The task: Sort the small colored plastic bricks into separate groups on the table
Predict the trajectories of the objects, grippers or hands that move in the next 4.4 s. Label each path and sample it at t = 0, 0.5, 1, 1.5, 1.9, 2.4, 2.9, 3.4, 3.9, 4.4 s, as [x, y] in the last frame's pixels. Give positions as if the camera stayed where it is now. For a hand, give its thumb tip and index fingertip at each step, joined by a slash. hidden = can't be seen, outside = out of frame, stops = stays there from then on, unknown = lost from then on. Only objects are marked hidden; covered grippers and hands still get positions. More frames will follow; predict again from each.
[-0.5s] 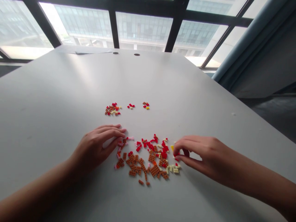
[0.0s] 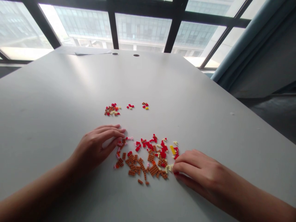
right hand: [179, 168]/[173, 176] [178, 166]/[172, 172] [178, 167]/[172, 172] [179, 169]/[173, 174] [182, 170]/[174, 174] [155, 109]/[153, 108] [155, 106]/[152, 105] [152, 107]/[149, 105] [157, 106]/[154, 105] [151, 105]/[150, 105]

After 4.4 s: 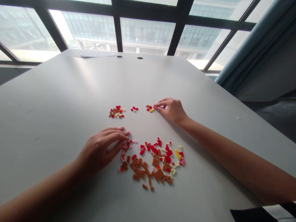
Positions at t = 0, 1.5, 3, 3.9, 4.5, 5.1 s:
small red brick: hidden hidden [167, 155] [154, 102] [152, 107] [152, 107]
right hand: [155, 108]/[153, 107] [175, 149]/[170, 152] [170, 155]/[165, 158] [156, 105]/[152, 104] [159, 108]/[156, 109] [160, 145]/[159, 148]

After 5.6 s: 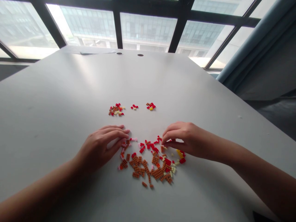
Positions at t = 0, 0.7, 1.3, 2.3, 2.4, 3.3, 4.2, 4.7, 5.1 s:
small brown brick: hidden hidden hidden hidden hidden hidden [155, 152] [154, 108] [158, 107]
right hand: [165, 145]/[165, 150] [168, 160]/[170, 167] [166, 158]/[168, 164] [165, 171]/[164, 177] [165, 169]/[168, 176] [165, 148]/[163, 153] [159, 149]/[158, 154] [155, 110]/[154, 109] [161, 108]/[157, 106]

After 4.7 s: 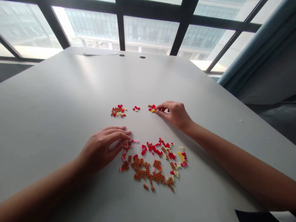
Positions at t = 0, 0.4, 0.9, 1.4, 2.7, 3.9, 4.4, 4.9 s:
bunch of small red bricks: hidden hidden hidden hidden [145, 150] hidden [140, 152] [160, 111]
right hand: [157, 112]/[156, 111] [163, 110]/[159, 109] [160, 121]/[159, 122] [159, 153]/[156, 154] [159, 148]/[155, 152] [144, 154]/[141, 156] [144, 156]/[142, 157] [161, 114]/[157, 112]

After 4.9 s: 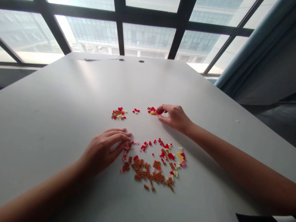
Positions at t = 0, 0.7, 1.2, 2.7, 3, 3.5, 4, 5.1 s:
right hand: [159, 116]/[156, 115] [158, 107]/[155, 106] [161, 113]/[159, 114] [164, 150]/[163, 155] [163, 146]/[160, 149] [165, 146]/[163, 148] [155, 161]/[155, 165] [155, 163]/[147, 177]

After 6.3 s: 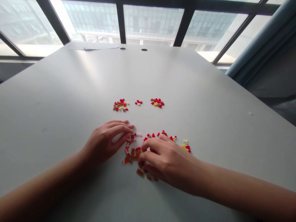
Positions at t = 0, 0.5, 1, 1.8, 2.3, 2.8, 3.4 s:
tiny brown brick: hidden hidden [143, 157] [146, 156] [167, 106] [162, 101] [163, 101]
right hand: [144, 160]/[145, 162] [150, 154]/[148, 157] [147, 157]/[147, 159] [147, 154]/[145, 152] [168, 106]/[167, 107] [164, 102]/[162, 102] [167, 101]/[162, 101]

